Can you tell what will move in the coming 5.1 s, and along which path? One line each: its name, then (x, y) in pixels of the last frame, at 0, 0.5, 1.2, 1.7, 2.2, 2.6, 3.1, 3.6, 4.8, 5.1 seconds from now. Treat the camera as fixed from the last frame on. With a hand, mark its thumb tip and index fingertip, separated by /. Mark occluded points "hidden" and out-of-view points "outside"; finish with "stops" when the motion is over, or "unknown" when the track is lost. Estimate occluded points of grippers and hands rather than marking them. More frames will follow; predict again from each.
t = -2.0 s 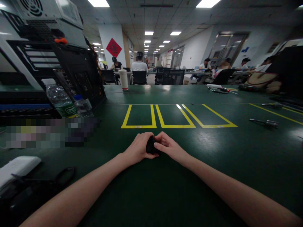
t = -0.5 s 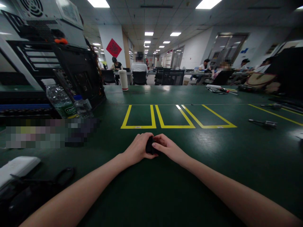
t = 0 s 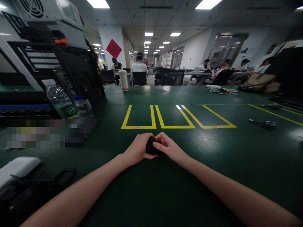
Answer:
right hand: (155, 144)/(154, 142) (155, 149)/(156, 142) (155, 150)/(155, 142) (155, 151)/(155, 144) (155, 146)/(154, 142) (156, 146)/(156, 144) (155, 152)/(155, 144) (155, 147)/(154, 143) (155, 147)/(154, 142) (155, 151)/(154, 144)

